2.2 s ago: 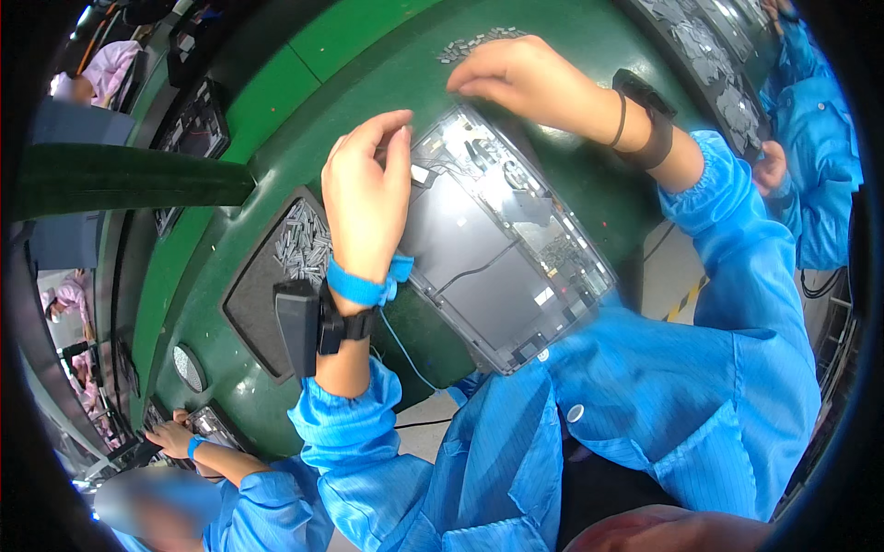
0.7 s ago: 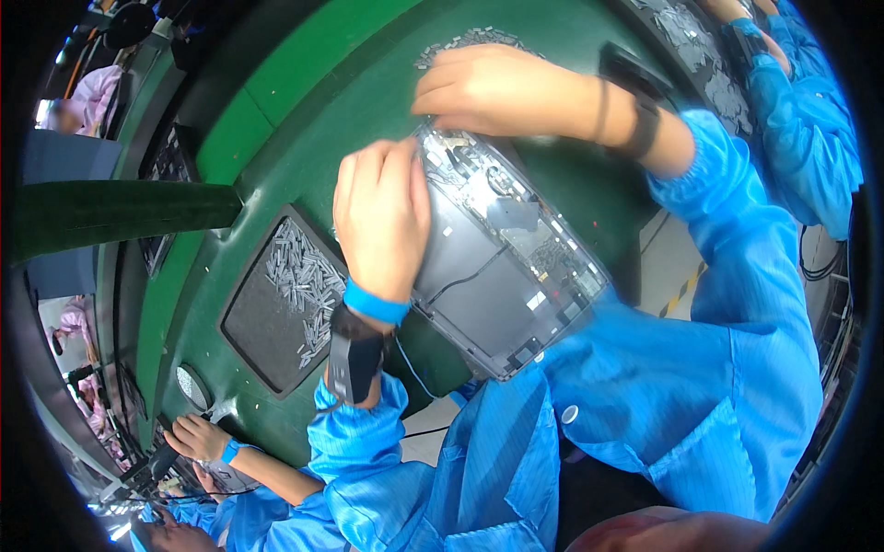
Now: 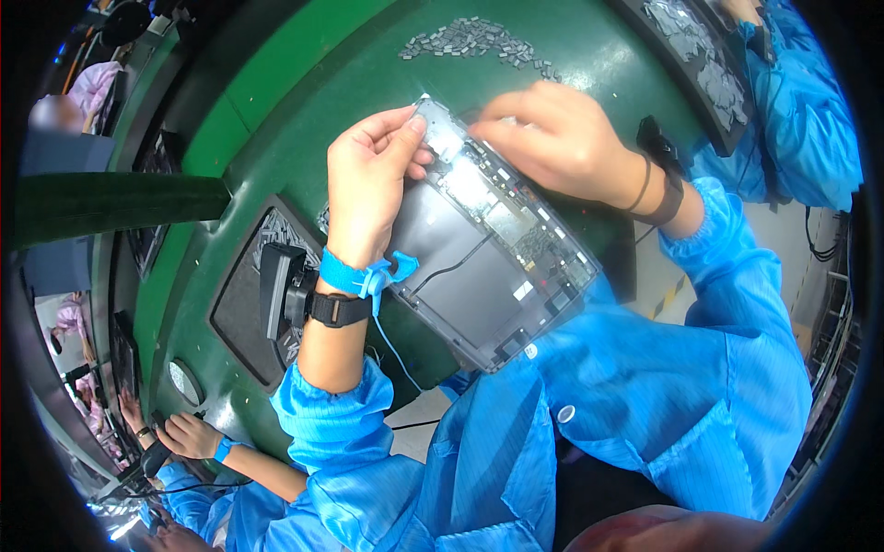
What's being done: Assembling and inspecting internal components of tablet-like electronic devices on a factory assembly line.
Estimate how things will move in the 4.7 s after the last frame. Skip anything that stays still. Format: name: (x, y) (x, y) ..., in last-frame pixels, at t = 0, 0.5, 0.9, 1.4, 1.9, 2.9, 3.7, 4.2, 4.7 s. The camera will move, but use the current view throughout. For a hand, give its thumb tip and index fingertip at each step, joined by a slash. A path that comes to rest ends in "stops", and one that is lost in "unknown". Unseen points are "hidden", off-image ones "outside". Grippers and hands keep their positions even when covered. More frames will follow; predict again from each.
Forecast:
open tablet chassis: (472, 237) (470, 236) (471, 233) (475, 233) (469, 238) (466, 235) (469, 232) (443, 202) (268, 66)
flat gray cover plate: (441, 131) (422, 124) (419, 124) (425, 119) (416, 122) (444, 120) (444, 120) (444, 120) hidden
left hand: (421, 119)/(421, 110) (389, 127)/(390, 114) (396, 127)/(397, 115) (396, 129)/(403, 108) (386, 136)/(398, 110) (421, 292)/(419, 258) (420, 297)/(408, 260) (353, 234)/(362, 208) (236, 121)/(232, 127)
right hand: (502, 137)/(486, 122) (467, 146)/(443, 135) (465, 143)/(441, 136) (463, 143)/(447, 135) (452, 150)/(441, 138) (471, 149)/(463, 107) (452, 154)/(437, 130) (439, 34)/(408, 46) (515, 1)/outside

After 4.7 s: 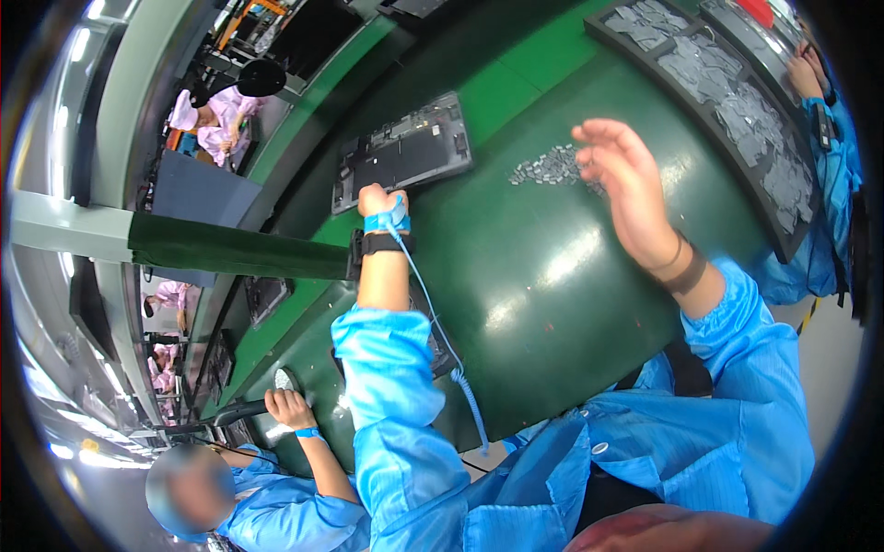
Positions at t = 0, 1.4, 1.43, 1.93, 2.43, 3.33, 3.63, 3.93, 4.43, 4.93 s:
open tablet chassis: (402, 152) hidden hidden hidden hidden hidden (328, 236) stops
left hand: (374, 195)/(370, 199) (354, 367)/(359, 353) (355, 367)/(359, 352) (367, 339)/(372, 326) (427, 347)/(421, 320) (417, 343)/(412, 336) (393, 343)/(390, 336) (388, 355)/(385, 346) (475, 364)/(477, 358) (488, 372)/(490, 366)
right hand: (590, 150)/(577, 129) outside outside outside (499, 350)/(485, 353) (511, 338)/(484, 346) (491, 337)/(473, 337) (511, 269)/(496, 250) (551, 172)/(566, 124) (515, 219)/(494, 179)

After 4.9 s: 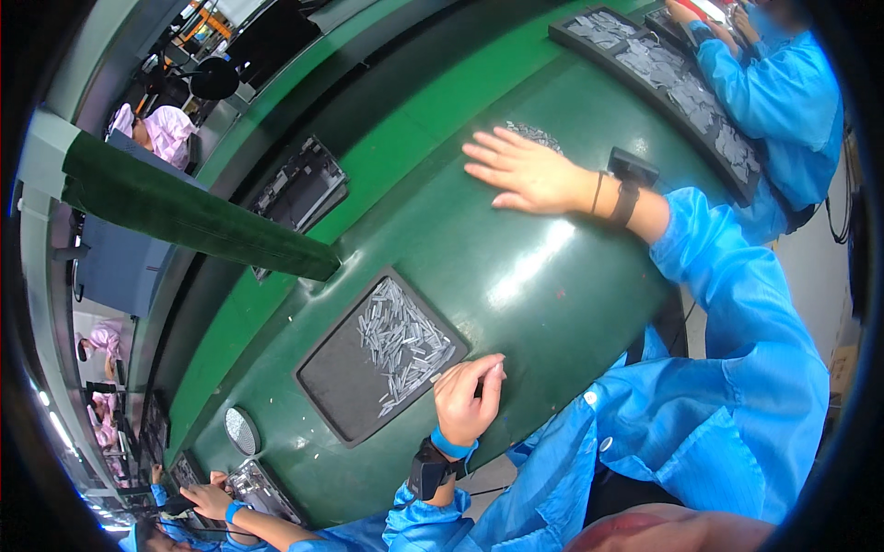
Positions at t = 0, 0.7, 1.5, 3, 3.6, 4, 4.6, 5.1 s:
pile of long gray strips: (402, 341) (402, 341) (402, 341) (430, 317) (421, 311) (424, 329) (376, 341) (376, 341)
left hand: (495, 366)/(497, 359) (492, 368)/(495, 363) (481, 371)/(479, 364) (461, 341)/(412, 283) (447, 332)/(437, 326) (399, 340)/(384, 306) (393, 355)/(385, 332) (413, 346)/(404, 325)
right hand: (496, 201)/(472, 161) (523, 113)/(497, 105) (551, 83)/(535, 78) (532, 101)/(522, 106) (525, 103)/(517, 109) (523, 103)/(515, 109) (505, 212)/(501, 205) (484, 262)/(488, 251)

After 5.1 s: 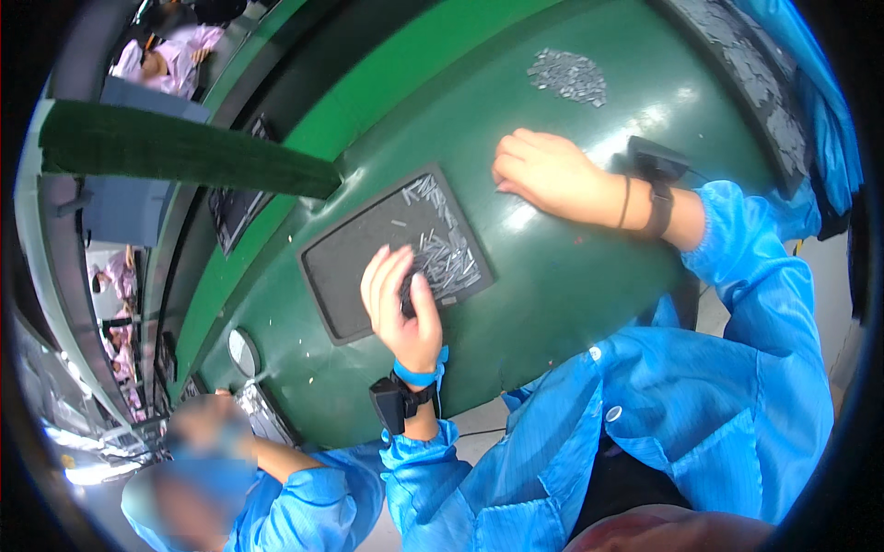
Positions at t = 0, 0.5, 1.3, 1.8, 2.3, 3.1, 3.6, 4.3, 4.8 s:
open tablet chassis: hidden outside outside outside (542, 225) (558, 267) (559, 267) (549, 269) (549, 269)
left hand: (416, 278)/(407, 254) (540, 302)/(561, 281) (448, 275)/(454, 233) (484, 238)/(470, 201) (508, 283)/(496, 245) (490, 241)/(484, 212) (526, 211)/(521, 169) (435, 269)/(427, 252) (374, 274)/(367, 270)
right hand: (504, 192)/(510, 180) (482, 141)/(477, 135) outside outside (632, 365)/(602, 354) (597, 233)/(581, 210) (591, 100)/(587, 91) (594, 101)/(594, 94) (594, 100)/(596, 92)

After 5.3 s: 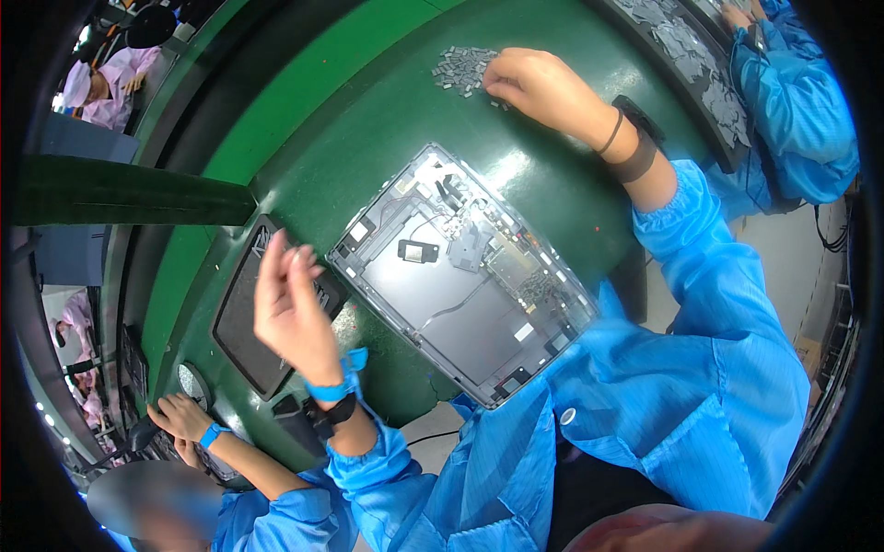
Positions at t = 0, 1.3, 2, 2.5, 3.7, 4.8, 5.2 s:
long gray button strip: (296, 244) (381, 217) (384, 220) (390, 216) (388, 221) (385, 220) (421, 192)
short gray button: hidden hidden (483, 89) (438, 153) (435, 152) hidden hidden
left hand: (295, 257)/(276, 233) (377, 229)/(374, 203) (380, 232)/(376, 205) (386, 229)/(381, 200) (384, 233)/(382, 205) (381, 233)/(375, 203) (402, 219)/(374, 183)
right hand: (494, 87)/(495, 83) (498, 83)/(496, 76) (492, 92)/(493, 85) (447, 142)/(443, 139) (442, 152)/(445, 142) (451, 142)/(431, 138) (430, 192)/(418, 185)

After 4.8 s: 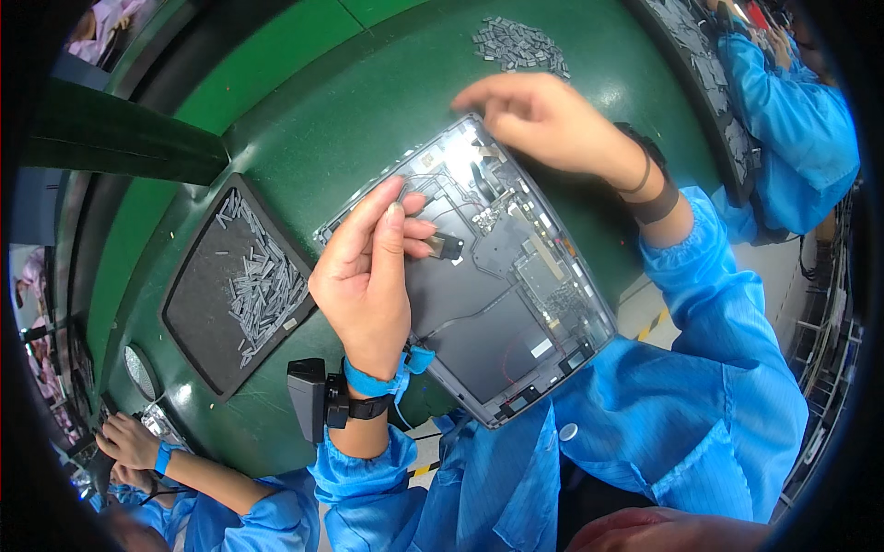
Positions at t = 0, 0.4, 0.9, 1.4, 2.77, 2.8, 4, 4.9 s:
flat gray cover plate: (497, 248) (497, 248) (497, 248) (497, 248) (497, 248) (497, 248) (457, 147) (459, 147)
long gray button strip: (401, 197) (459, 169) hidden hidden hidden hidden hidden hidden
left hand: (395, 213)/(390, 175) (431, 199)/(395, 148) (415, 150)/(413, 113) (430, 150)/(427, 139) (467, 241)/(454, 221) (484, 258)/(471, 236) (426, 151)/(427, 133) (428, 149)/(433, 131)
right hand: (487, 120)/(462, 111) (473, 171)/(457, 160) (487, 132)/(493, 121) (476, 142)/(483, 133) (498, 132)/(496, 113) (512, 133)/(511, 115) (503, 180)/(488, 165) (507, 185)/(490, 164)

